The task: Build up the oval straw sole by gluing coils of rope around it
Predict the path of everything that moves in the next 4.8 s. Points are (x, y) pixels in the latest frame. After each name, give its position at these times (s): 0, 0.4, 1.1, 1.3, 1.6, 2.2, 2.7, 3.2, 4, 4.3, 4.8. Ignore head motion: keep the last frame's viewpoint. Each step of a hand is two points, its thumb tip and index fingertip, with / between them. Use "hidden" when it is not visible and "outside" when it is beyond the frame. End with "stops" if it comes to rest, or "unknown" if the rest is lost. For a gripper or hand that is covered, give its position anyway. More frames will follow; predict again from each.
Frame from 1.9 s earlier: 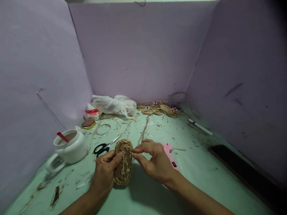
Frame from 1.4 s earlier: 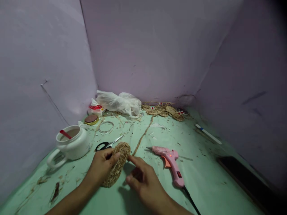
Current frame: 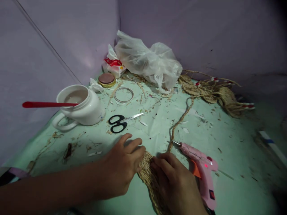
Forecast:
oval woven straw sole: (152, 180) (152, 183) (152, 183) (152, 182) (152, 183) (156, 183) (157, 171) (156, 169) (155, 169) (157, 171) (158, 170)
pink hot glue gun: (202, 164) (202, 164) (202, 164) (202, 164) (202, 164) (202, 164) (202, 164) (205, 167) (200, 172) (198, 171) (196, 170)
left hand: (140, 164)/(145, 162) (141, 164)/(147, 152) (132, 146)/(131, 123) (133, 155)/(134, 129) (134, 149)/(136, 130) (142, 168)/(148, 153) (156, 151)/(148, 148) (155, 150)/(148, 146) (149, 146)/(145, 141) (152, 148)/(148, 145) (153, 148)/(149, 146)
right hand: (157, 163)/(151, 165) (157, 163)/(151, 165) (158, 163)/(152, 170) (158, 163)/(153, 171) (158, 164)/(153, 170) (170, 180)/(169, 178) (205, 175)/(210, 188) (206, 178)/(204, 185) (210, 191)/(191, 178) (205, 189)/(187, 166) (201, 187)/(184, 168)

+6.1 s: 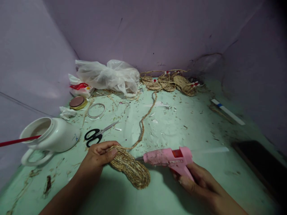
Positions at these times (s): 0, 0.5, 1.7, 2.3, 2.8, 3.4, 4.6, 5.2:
oval woven straw sole: (129, 167) (129, 167) (129, 166) (129, 166) (133, 174) (137, 175) (136, 175) (137, 178)
pink hot glue gun: (173, 160) (175, 160) (183, 166) (187, 170) (189, 148) (191, 129) stops
twisted straw rope: (143, 120) (143, 120) (143, 120) (143, 120) (143, 120) (140, 122) (155, 122) (165, 122)
left hand: (121, 151)/(121, 150) (121, 151)/(121, 151) (121, 150)/(121, 148) (119, 150)/(119, 146) (121, 161)/(121, 162) (119, 177)/(122, 161) (116, 176)/(122, 163) (119, 176)/(123, 164)
right hand: (180, 172)/(171, 173) (182, 175)/(171, 167) (189, 181)/(182, 183) (193, 186)/(184, 177) unknown

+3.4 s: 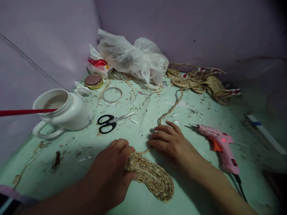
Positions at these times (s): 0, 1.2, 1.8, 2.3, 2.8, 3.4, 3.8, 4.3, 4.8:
oval woven straw sole: (150, 175) (149, 174) (150, 179) (148, 177) (150, 175) (154, 181) stops
twisted straw rope: (161, 119) (186, 125) (198, 128) (198, 130) (198, 133) (198, 131) (200, 130) (200, 132) (199, 132)
left hand: (129, 171)/(135, 156) (126, 169)/(134, 158) (130, 170)/(135, 159) (130, 169)/(136, 158) (132, 167)/(142, 151) (139, 166)/(149, 162) (139, 165)/(149, 154) (141, 167)/(150, 167) (140, 170)/(149, 168)
right hand: (155, 146)/(146, 145) (166, 168)/(163, 176) (167, 161)/(157, 159) (170, 183)/(155, 169) (161, 193)/(157, 167) (179, 170)/(176, 176) (180, 172)/(177, 179) (183, 185)/(167, 179) (180, 184)/(170, 183)

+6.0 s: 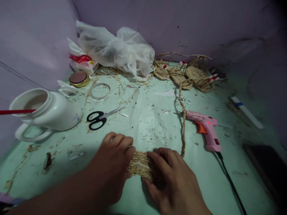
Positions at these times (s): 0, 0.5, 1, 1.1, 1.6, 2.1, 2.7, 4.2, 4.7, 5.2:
oval woven straw sole: (141, 165) (146, 165) (147, 166) (147, 165) (148, 167) (147, 166) (142, 165) (146, 167) (149, 166) (148, 159)
left hand: (127, 171)/(137, 158) (136, 171)/(144, 159) (136, 170)/(150, 154) (136, 170)/(151, 151) (134, 171)/(146, 162) (135, 173)/(145, 162) (125, 170)/(139, 154) (130, 174)/(144, 161) (135, 173)/(145, 168) (137, 163)/(146, 144)
right hand: (149, 176)/(147, 154) (153, 182)/(160, 153) (173, 165)/(160, 161) (174, 164)/(161, 161) (174, 167)/(160, 160) (151, 178)/(149, 157) (152, 177)/(147, 159) (152, 176)/(152, 154) (153, 175)/(153, 153) (160, 179)/(149, 169)

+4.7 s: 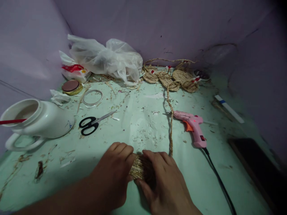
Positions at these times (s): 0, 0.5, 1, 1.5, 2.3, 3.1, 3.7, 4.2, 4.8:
oval woven straw sole: (139, 167) (138, 160) (130, 160) (131, 159) (135, 157) (137, 167) (134, 144) (133, 144) (133, 142)
pink hot glue gun: (191, 123) (191, 123) (191, 123) (191, 123) (191, 123) (191, 123) (191, 123) (187, 124) (204, 139)
twisted straw rope: (171, 121) (165, 111) stops
left hand: (127, 175)/(136, 170) (129, 165)/(136, 146) (114, 165)/(121, 160) (118, 170)/(123, 163) (127, 167)/(130, 160) (131, 173)/(126, 138) (136, 147)/(134, 137) (134, 143)/(138, 134) (127, 139)/(137, 136)
right hand: (144, 176)/(142, 154) (148, 178)/(137, 169) (141, 173)/(130, 162) (140, 175)/(131, 161) (135, 170)/(129, 164) (156, 167)/(161, 151) (199, 141)/(199, 129) (191, 139)/(189, 139) (210, 152)/(189, 152)

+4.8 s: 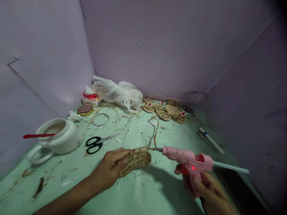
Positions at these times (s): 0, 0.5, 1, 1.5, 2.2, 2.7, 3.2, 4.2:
oval woven straw sole: (134, 161) (135, 162) (136, 162) (136, 163) (133, 158) (132, 161) (130, 160) (128, 162)
pink hot glue gun: (190, 164) (183, 167) (180, 169) (178, 169) (182, 167) (183, 166) (187, 165) (182, 167)
left hand: (130, 158)/(137, 157) (125, 161)/(137, 155) (122, 162)/(137, 156) (124, 163)/(138, 157) (124, 158)/(135, 154) (126, 157)/(130, 151) (129, 156)/(127, 149) (127, 155)/(126, 147)
right hand: (193, 174)/(180, 176) (186, 178)/(177, 183) (183, 180)/(175, 185) (182, 182)/(173, 185) (186, 180)/(180, 186) (192, 181)/(185, 186) (195, 180)/(179, 179) (192, 180)/(178, 182)

